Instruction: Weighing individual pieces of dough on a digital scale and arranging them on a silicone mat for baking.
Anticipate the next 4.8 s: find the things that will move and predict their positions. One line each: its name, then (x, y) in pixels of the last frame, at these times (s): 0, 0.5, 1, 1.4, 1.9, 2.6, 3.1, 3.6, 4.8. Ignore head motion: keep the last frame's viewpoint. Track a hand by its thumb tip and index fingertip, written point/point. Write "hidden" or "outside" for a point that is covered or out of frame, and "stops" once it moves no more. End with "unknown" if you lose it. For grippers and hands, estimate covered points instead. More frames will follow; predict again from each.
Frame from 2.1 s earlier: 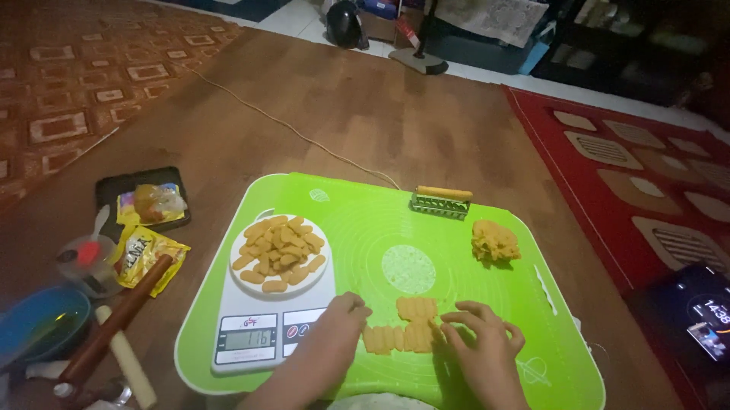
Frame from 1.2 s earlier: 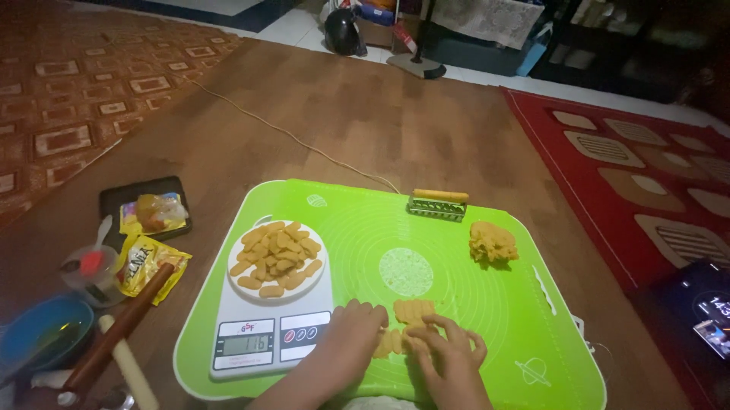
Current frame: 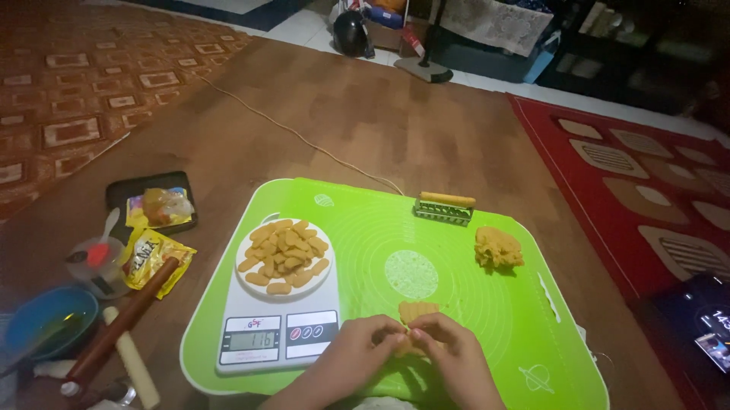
small dough scrap: (407, 335) (385, 312) (374, 307) (515, 245) hidden hidden hidden hidden hidden
oblong dough piece: (390, 341) (390, 341) (390, 341) (401, 329) (417, 312) (409, 322) (422, 334) (398, 309) hidden
left hand: (400, 342)/(406, 341) (383, 313)/(387, 310) (373, 310)/(375, 307) (499, 231)/(483, 205) (416, 278)/(415, 284) (411, 328)/(415, 324) (418, 339)/(415, 345) (392, 314)/(394, 309) (344, 286)/(353, 276)
right hand: (413, 341)/(409, 332) (409, 344)/(404, 331) (392, 350)/(390, 336) (394, 320)/(415, 286) (430, 322)/(419, 308) (418, 333)/(412, 329) (404, 354)/(406, 331) (398, 354)/(413, 296) (406, 345)/(400, 340)

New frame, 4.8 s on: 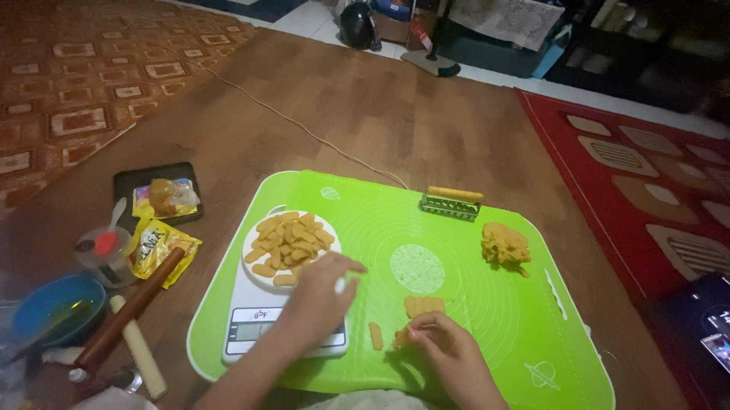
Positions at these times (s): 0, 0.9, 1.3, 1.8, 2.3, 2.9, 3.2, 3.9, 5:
small dough scrap: (401, 338) (407, 334) (502, 239) hidden hidden hidden hidden hidden hidden
oblong dough piece: (375, 336) (375, 336) (375, 336) (384, 338) (395, 341) (416, 333) (426, 335) (424, 352) (427, 356)
left hand: (354, 280)/(362, 270) (398, 336)/(401, 321) (377, 296)/(380, 313) (375, 342)/(383, 338) (393, 339)/(406, 317) (402, 309)/(412, 307) (415, 333)/(415, 324) (422, 355)/(421, 332) (416, 334)/(429, 329)
right hand: (414, 339)/(408, 334) (406, 344)/(403, 329) (507, 251)/(511, 235) (465, 294)/(464, 278) (444, 327)/(441, 303) (415, 352)/(423, 331) (416, 354)/(420, 334) (405, 371)/(409, 352) (405, 376)/(414, 348)

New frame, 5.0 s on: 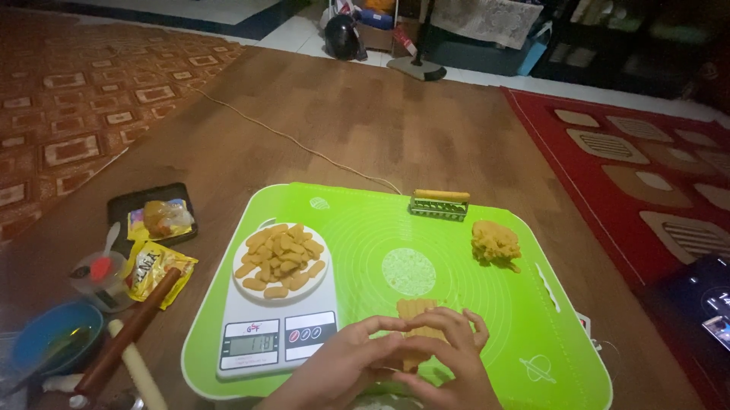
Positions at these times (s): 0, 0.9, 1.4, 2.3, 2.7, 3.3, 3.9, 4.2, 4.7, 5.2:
oblong dough piece: (411, 360) (396, 328) (394, 324) (396, 343) (400, 337) (343, 302) hidden hidden hidden hidden
left hand: (395, 339)/(411, 333) (368, 314)/(391, 315) (357, 308)/(383, 303) (382, 332)/(398, 324) (388, 337)/(396, 325) (352, 308)/(357, 296) (212, 239)/(226, 235) (158, 255)/(171, 250) (206, 263)/(223, 262) (283, 279)/(291, 273)
right hand: (391, 382)/(398, 353) (510, 238)/(510, 239) (409, 335)/(411, 272) (387, 366)/(387, 350) (392, 359)/(402, 304) (416, 348)/(421, 301) (459, 323)/(454, 314) (428, 317)/(424, 300) (419, 315)/(418, 309) (417, 320)/(416, 308)

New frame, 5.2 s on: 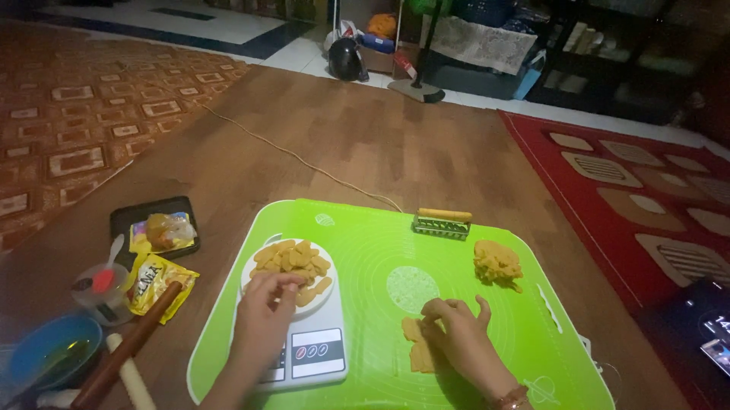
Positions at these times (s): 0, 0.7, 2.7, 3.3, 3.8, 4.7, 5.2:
oblong dough piece: hidden (427, 331) hidden (276, 262) hidden hidden hidden
flat dough offcut: (411, 329) (411, 329) (411, 329) (411, 329) (411, 329) (435, 326) hidden
left hand: (293, 292)/(301, 286) (416, 340)/(418, 336) (384, 361)/(392, 358) (292, 258)/(292, 250) (346, 294)/(353, 287) (364, 320)/(369, 312) (384, 351)/(393, 342)
right hand: (423, 334)/(422, 322) (438, 335)/(431, 324) (402, 364)/(395, 347) (424, 331)/(421, 321) (418, 333)/(420, 338) (433, 327)/(430, 333) (438, 346)/(426, 341)

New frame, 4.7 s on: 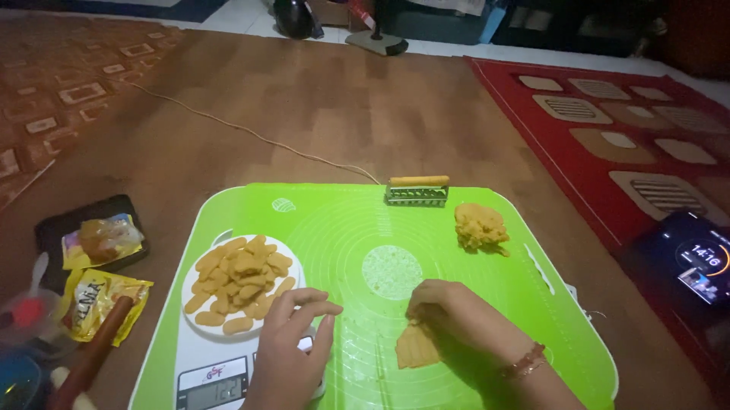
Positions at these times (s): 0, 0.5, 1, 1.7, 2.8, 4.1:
flat dough offcut: (415, 321) hidden hidden (467, 242) hidden hidden
oblong dough piece: (408, 351) (408, 351) (408, 351) (408, 351) hidden (420, 341)
left hand: (330, 328)/(336, 317) (359, 360)/(368, 348) (359, 359)/(368, 347) (358, 362)/(367, 346) (417, 348)/(418, 340) (407, 327)/(415, 321)
right hand: (413, 323)/(410, 331) (420, 346)/(406, 341) (429, 318)/(426, 327) (461, 250)/(453, 239) (421, 366)/(407, 349) (412, 370)/(420, 338)

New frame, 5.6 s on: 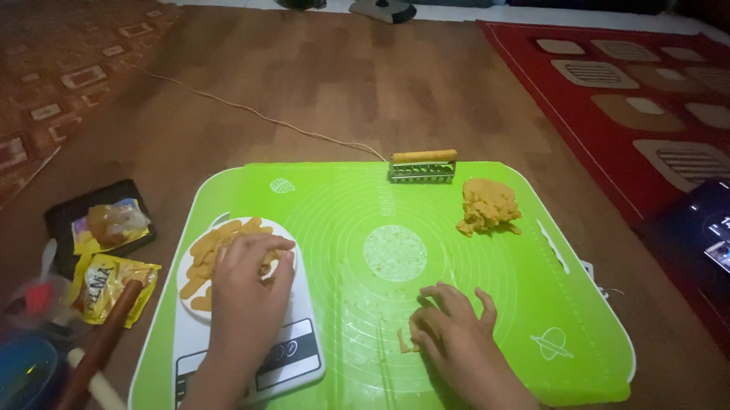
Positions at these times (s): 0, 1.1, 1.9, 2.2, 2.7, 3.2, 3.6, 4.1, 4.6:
oblong dough piece: hidden (421, 334) (404, 313) (397, 308) (403, 320) (408, 337) (411, 341) (407, 347) (234, 251)
left hand: (286, 262)/(290, 251) (407, 334)/(416, 325) (405, 321)/(408, 318) (400, 322)/(406, 309) (399, 336)/(406, 323) (400, 345)/(407, 345) (403, 344)/(414, 352) (399, 337)/(416, 351) (247, 250)/(243, 232)
right hand: (413, 340)/(414, 336) (434, 332)/(423, 312) (411, 336)/(408, 332) (401, 346)/(395, 339) (419, 327)/(399, 312) (406, 353)/(394, 340) (404, 362)/(401, 323) (415, 354)/(410, 316) (438, 343)/(435, 315)

